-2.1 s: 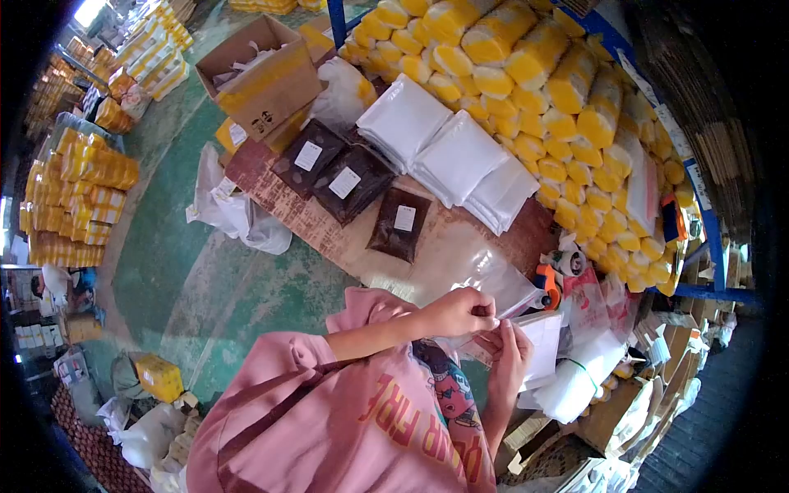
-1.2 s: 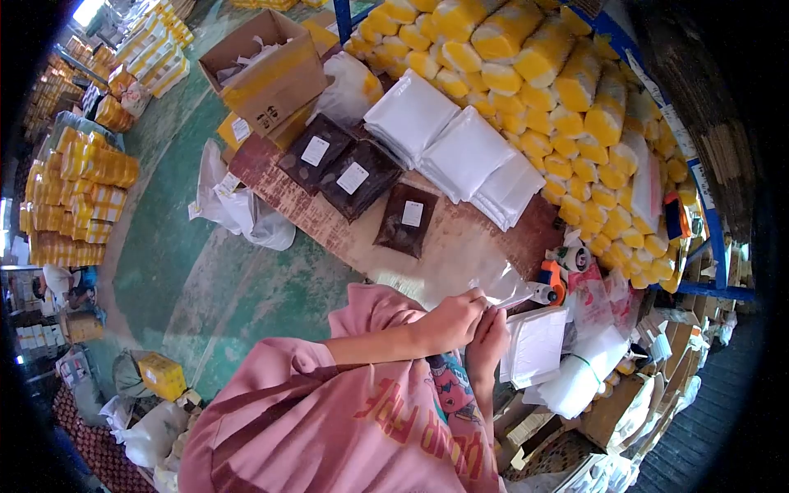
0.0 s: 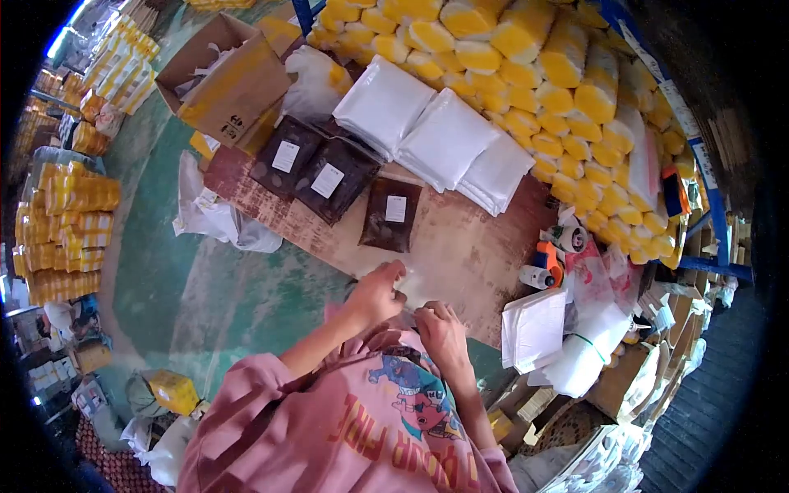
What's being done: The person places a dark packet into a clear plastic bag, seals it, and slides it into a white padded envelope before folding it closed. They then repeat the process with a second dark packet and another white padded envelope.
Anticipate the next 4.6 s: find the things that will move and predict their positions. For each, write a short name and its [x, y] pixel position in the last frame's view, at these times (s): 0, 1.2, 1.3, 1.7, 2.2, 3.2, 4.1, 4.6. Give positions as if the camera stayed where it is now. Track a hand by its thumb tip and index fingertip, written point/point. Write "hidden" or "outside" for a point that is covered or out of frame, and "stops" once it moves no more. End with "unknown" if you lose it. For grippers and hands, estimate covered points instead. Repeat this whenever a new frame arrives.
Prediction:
dark brown packet with white label: [391, 214] [393, 216] [401, 221] [406, 258] [402, 258] [429, 256] [470, 281] [491, 296]
clear plastic zip bag: [422, 286] [438, 325] [437, 327] [445, 328] [447, 324] [444, 321] [465, 339] [477, 334]
left hand: [401, 294]/[400, 276] [416, 231]/[404, 183] [411, 246]/[428, 209] [384, 261]/[396, 241] [410, 277]/[375, 272] [430, 266]/[428, 254] [457, 321]/[468, 283] [480, 325]/[487, 290]
right hand: [421, 320]/[420, 315] [459, 351]/[459, 354] [456, 354]/[456, 354] [469, 356]/[470, 352] [469, 349]/[472, 344] [460, 335]/[456, 330] [498, 347]/[496, 337] [477, 336]/[486, 315]

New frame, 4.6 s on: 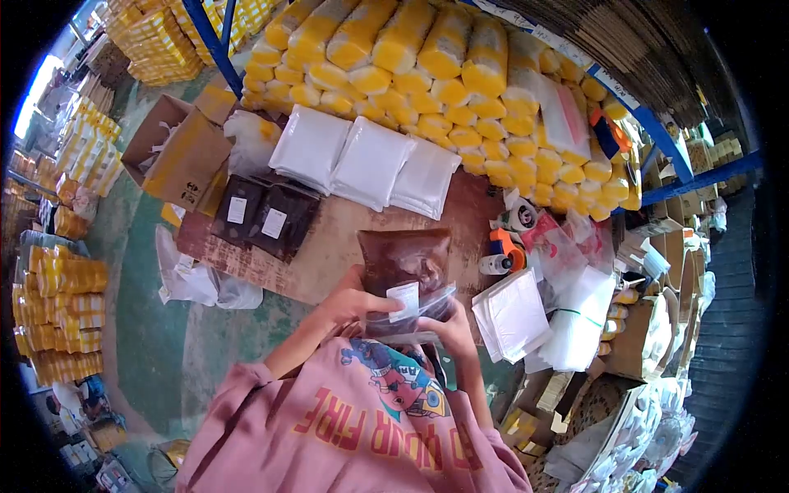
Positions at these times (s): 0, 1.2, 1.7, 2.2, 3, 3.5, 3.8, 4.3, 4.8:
dark brown packet with white label: [407, 277] [442, 341] [428, 367] [407, 328] [392, 309] [410, 305] [404, 309] [417, 319] [438, 322]
clear plastic zip bag: [411, 318] [442, 345] [428, 370] [406, 335] [395, 303] [412, 301] [406, 306] [419, 315] [440, 318]
left hand: [400, 304]/[405, 274] [411, 362]/[419, 312] [412, 385]/[426, 331] [403, 360]/[398, 346] [376, 277]/[380, 271] [378, 273]/[387, 247] [387, 293]/[381, 271] [398, 296]/[392, 268] [412, 311]/[413, 306]
right hand: [417, 322]/[423, 302] [440, 365]/[463, 326] [433, 382]/[449, 351] [421, 363]/[430, 358] [424, 311]/[425, 309] [436, 309]/[434, 306] [433, 311]/[430, 307] [444, 310]/[444, 309] [465, 308]/[464, 308]

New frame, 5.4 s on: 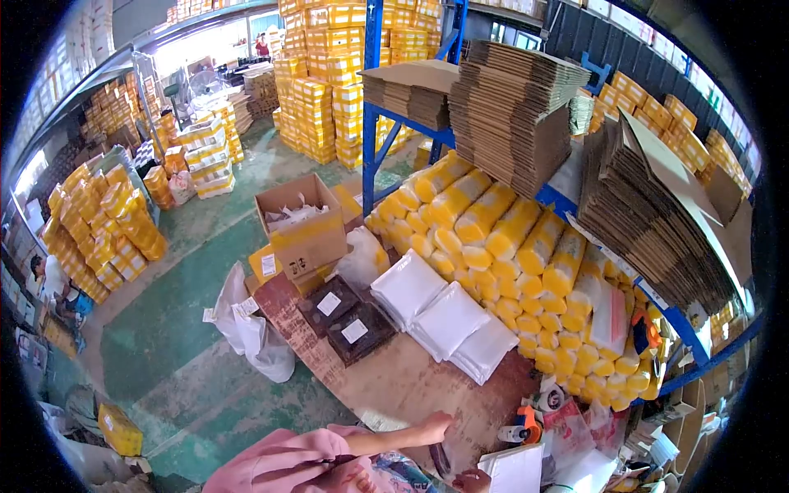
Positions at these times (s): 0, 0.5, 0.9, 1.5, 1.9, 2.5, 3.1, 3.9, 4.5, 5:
dark brown packet with white label: [440, 458] [432, 455] [431, 444] [419, 441] [424, 435] [421, 437] [416, 439] [422, 437] stops
clear plastic zip bag: [445, 457] [437, 453] [435, 442] [423, 436] stops
left hand: [442, 432]/[445, 430] [435, 427]/[436, 424] [425, 417]/[423, 417] [395, 428]/[401, 427] [407, 427]/[421, 422] [413, 418]/[413, 423] [406, 412]/[405, 420] [435, 436]/[431, 432] [442, 444]/[438, 440] [448, 442]/[444, 439]
right hand: [457, 476]/[456, 475] [445, 471]/[446, 475] [462, 455]/[457, 463] [442, 457]/[438, 456] [436, 455]/[445, 440] [443, 448]/[441, 445] [444, 453]/[443, 454] [446, 448]/[445, 449] stops

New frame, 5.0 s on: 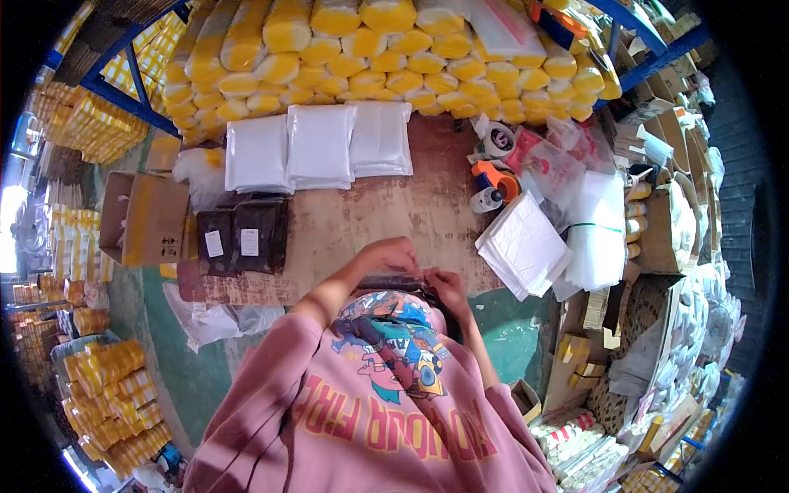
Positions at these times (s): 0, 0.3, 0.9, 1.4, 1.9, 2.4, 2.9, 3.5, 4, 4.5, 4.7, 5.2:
dark brown packet with white label: [391, 283] [391, 284] [389, 287] [388, 288] [393, 284] [390, 290] [396, 268] [418, 255] [417, 257] [416, 253] [416, 252] [421, 247]
clear plastic zip bag: [393, 279] [394, 279] [391, 279] [387, 282] [393, 277] [390, 286] [396, 274] [417, 261] [416, 262] [415, 259] [415, 257] [417, 253]
left hand: [418, 274]/[414, 270] [403, 279]/[403, 273] [391, 280]/[381, 278] [319, 283]/[308, 278] [380, 293]/[384, 275] [368, 280]/[370, 280] [381, 312]/[388, 296] [403, 297]/[403, 295] [394, 298]/[389, 293] [401, 300]/[404, 291] [404, 290]/[403, 284] [411, 278]/[408, 267]
right hand: [427, 274]/[421, 278] [428, 276]/[423, 278] [427, 278]/[422, 280] [430, 280]/[425, 283] [426, 273]/[421, 276] [420, 293]/[410, 289] [399, 314]/[395, 306] [421, 301]/[415, 293] [429, 305]/[430, 299] [429, 285]/[430, 287] [432, 283]/[435, 286] [463, 274]/[462, 279]

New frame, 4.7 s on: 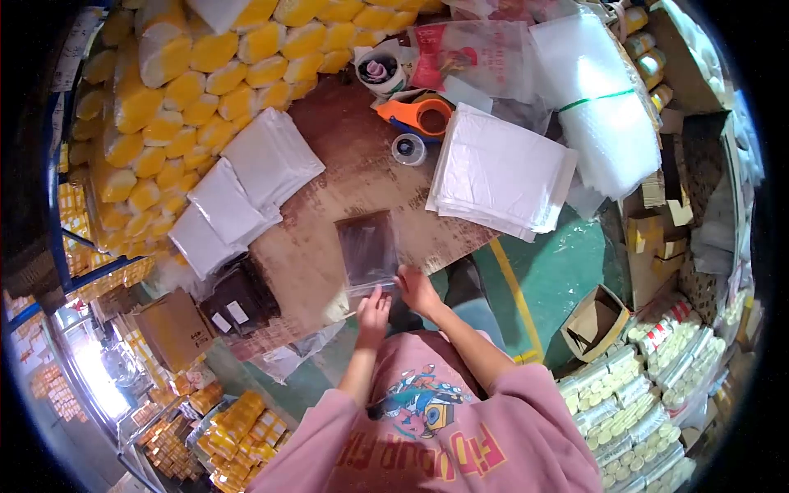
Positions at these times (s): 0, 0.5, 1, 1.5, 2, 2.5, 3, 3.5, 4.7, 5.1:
dark brown packet with white label: [369, 249] [364, 247] [415, 324] [478, 345] [454, 370] [436, 375] [445, 387] [452, 401] [470, 378] [470, 373]
clear plastic zip bag: [370, 255] [362, 256] [405, 326] [468, 335] [441, 362] [425, 367] [435, 378] [449, 390] [467, 369] [465, 362]
white padded envelope: [505, 170] [505, 170] [500, 173] [457, 203] [433, 181] [402, 200] [387, 224] [370, 235] [454, 194] [445, 202]
left hand: [377, 293]/[377, 284] [365, 288]/[359, 276] [374, 347]/[377, 330] [438, 348]/[450, 306] [434, 370]/[446, 317] [369, 302]/[371, 276] [366, 317]/[371, 294] [384, 372]/[381, 315] [429, 337]/[418, 292] [401, 297]/[406, 285]
right hand: [396, 279]/[401, 279] [416, 262]/[420, 265] [534, 193]/[549, 188] [466, 245]/[446, 252] [459, 273]/[434, 277] [437, 301]/[426, 293] [442, 338]/[445, 319] [461, 355]/[514, 303] [498, 327]/[505, 290] [487, 334]/[495, 290]

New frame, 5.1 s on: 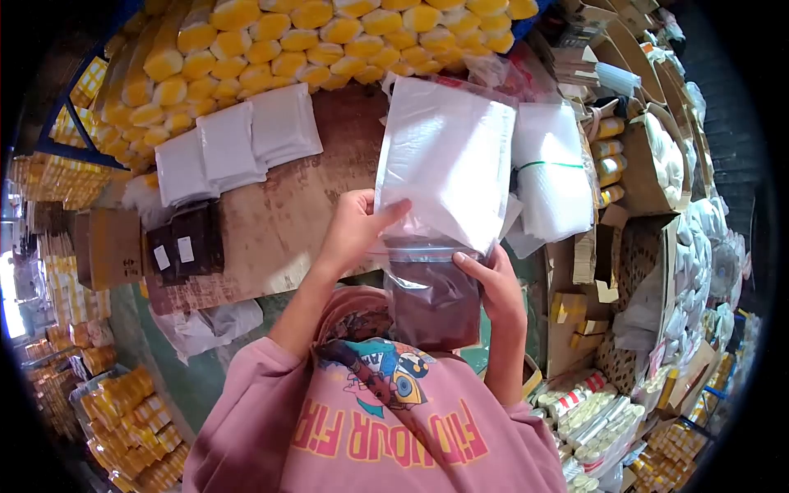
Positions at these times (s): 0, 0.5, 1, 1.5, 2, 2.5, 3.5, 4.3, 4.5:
dark brown packet with white label: [434, 302] [435, 301] [437, 306] [436, 303] [444, 302] [441, 301] [448, 292] [434, 308] [426, 314]
clear plastic zip bag: [432, 290] [434, 292] [436, 299] [435, 294] [442, 294] [440, 294] [447, 285] [435, 305] [426, 313]
white padded envelope: [444, 166] [444, 159] [444, 171] [451, 176] [446, 162] [455, 161] [490, 163] [470, 202] [473, 222]
left hand: [408, 205]/[406, 208] [409, 243]/[389, 177] [408, 260]/[413, 250] [412, 224]/[419, 230] [419, 248]/[421, 243] [417, 257]/[416, 245] [413, 220]/[406, 225] [448, 266]/[447, 237] [445, 286]/[447, 258]
right hand: [459, 255]/[463, 237] [461, 251]/[462, 237] [466, 264]/[463, 246] [468, 262]/[469, 241] [478, 249]/[467, 245] [464, 259]/[458, 221] [480, 255]/[475, 217] [452, 291]/[457, 259] [461, 301]/[463, 272]

